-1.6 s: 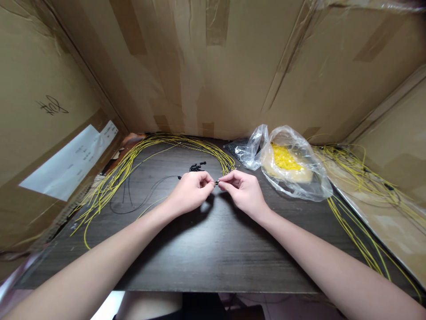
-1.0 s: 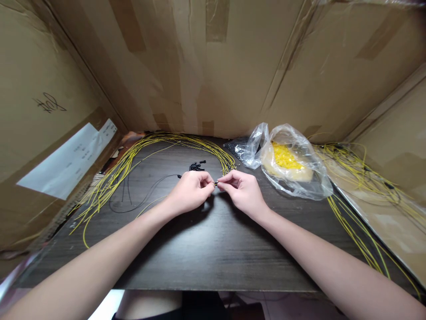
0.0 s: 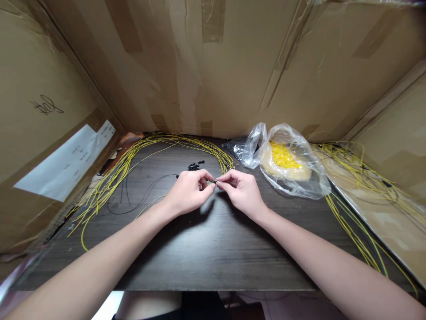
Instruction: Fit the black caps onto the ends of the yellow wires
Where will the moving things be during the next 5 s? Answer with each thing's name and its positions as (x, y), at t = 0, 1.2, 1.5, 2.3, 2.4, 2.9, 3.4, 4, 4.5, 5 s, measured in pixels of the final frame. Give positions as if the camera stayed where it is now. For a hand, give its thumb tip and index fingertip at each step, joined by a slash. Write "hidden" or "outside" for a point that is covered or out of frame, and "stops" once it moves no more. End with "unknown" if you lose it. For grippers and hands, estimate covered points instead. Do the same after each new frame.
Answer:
small black cap: hidden hidden hidden hidden hidden hidden hidden (229, 173) (226, 170) (217, 176)
left hand: (214, 186)/(215, 184) (214, 183)/(210, 193) (213, 184)/(211, 192) (211, 181)/(209, 188) (211, 180)/(209, 188) (210, 180)/(208, 187) (206, 176)/(207, 182) (207, 178)/(207, 184) (208, 177)/(209, 183) (212, 179)/(213, 186)
right hand: (218, 183)/(217, 184) (218, 185)/(216, 185) (218, 184)/(216, 185) (218, 185)/(217, 185) (218, 186)/(217, 186) (218, 187)/(218, 185) (231, 171)/(229, 168) (234, 176)/(232, 175) (230, 172)/(228, 171) (222, 179)/(216, 174)

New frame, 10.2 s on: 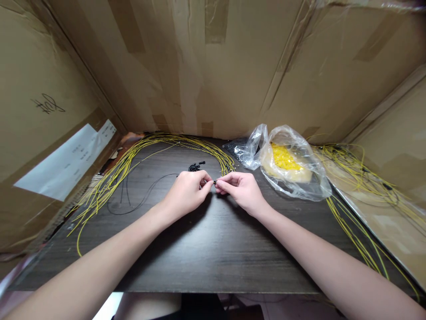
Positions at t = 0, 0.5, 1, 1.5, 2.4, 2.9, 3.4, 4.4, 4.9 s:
yellow wire: (78, 243) (78, 242) (78, 242) (80, 241) (82, 238) (83, 237) (85, 236) (88, 234) (89, 232)

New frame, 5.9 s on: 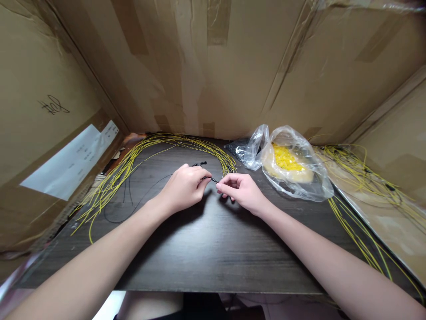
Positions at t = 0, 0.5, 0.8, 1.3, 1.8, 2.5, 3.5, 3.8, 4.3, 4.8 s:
yellow wire: (91, 231) (85, 233) (83, 234) (81, 238) (81, 238) (80, 238) (86, 234) (155, 221) (161, 208) (126, 196)
thin black wire: (118, 222) (117, 223) (117, 224) (116, 224) (116, 224) (115, 224) (113, 226) (116, 221) (128, 191) (137, 182)
left hand: (209, 180)/(211, 181) (213, 184)/(215, 186) (212, 186)/(214, 189) (212, 188)/(214, 191) (212, 188)/(215, 191) (210, 186)/(212, 189) (211, 185)/(212, 187) (201, 176)/(201, 178) (196, 170)/(195, 173) (215, 189)/(217, 192)
right hand: (217, 186)/(219, 190) (217, 188)/(219, 192) (218, 189)/(218, 193) (222, 192)/(220, 196) (224, 192)/(221, 195) (228, 188)/(228, 193) (226, 191)/(228, 195) (230, 189)/(236, 195) (249, 170)/(248, 188) (220, 192)/(223, 197)

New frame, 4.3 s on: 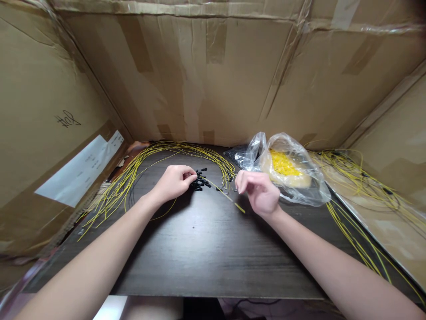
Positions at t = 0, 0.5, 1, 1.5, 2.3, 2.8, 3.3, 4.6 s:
yellow wire: (164, 213) (132, 202) (140, 193) (198, 191) (222, 206) (217, 196) (213, 209) (254, 231)
thin black wire: (133, 197) (142, 189) (146, 178) (206, 201) (243, 238) (250, 243) (262, 248) (257, 244)
left hand: (197, 177)/(197, 180) (216, 195)/(218, 198) (202, 182)/(205, 185) (178, 166)/(179, 168) (212, 188)/(213, 191) (197, 175)/(198, 177) (178, 162)/(179, 163) (214, 188)/(222, 187)
right hand: (247, 176)/(247, 193) (221, 197)/(223, 203) (228, 206)/(233, 209) (229, 227)/(236, 227) (219, 194)/(221, 199) (223, 203)/(229, 207) (226, 224)/(234, 224) (223, 190)/(222, 193)

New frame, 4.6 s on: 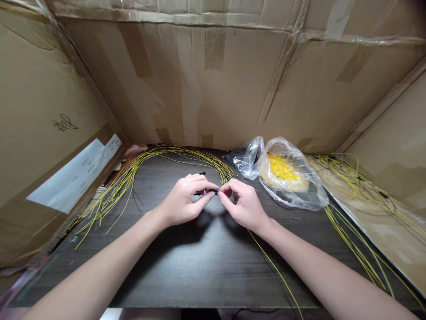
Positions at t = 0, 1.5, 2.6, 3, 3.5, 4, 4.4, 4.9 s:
yellow wire: (253, 237) (246, 240) (239, 244) (229, 245) (225, 247) (224, 248) stops
thin black wire: (256, 251) (249, 256) (240, 255) (231, 254) (227, 249) (223, 242) stops
left hand: (213, 193)/(220, 192) (206, 178)/(202, 175) (211, 188)/(209, 182) (211, 189)/(210, 183) (211, 188)/(209, 182) stops
right hand: (222, 195)/(220, 198) (213, 208)/(216, 212) (214, 205)/(210, 205) (213, 206)/(212, 208) (211, 209)/(212, 212) (210, 214)/(211, 217) (208, 216)/(212, 218) (211, 202)/(209, 209)

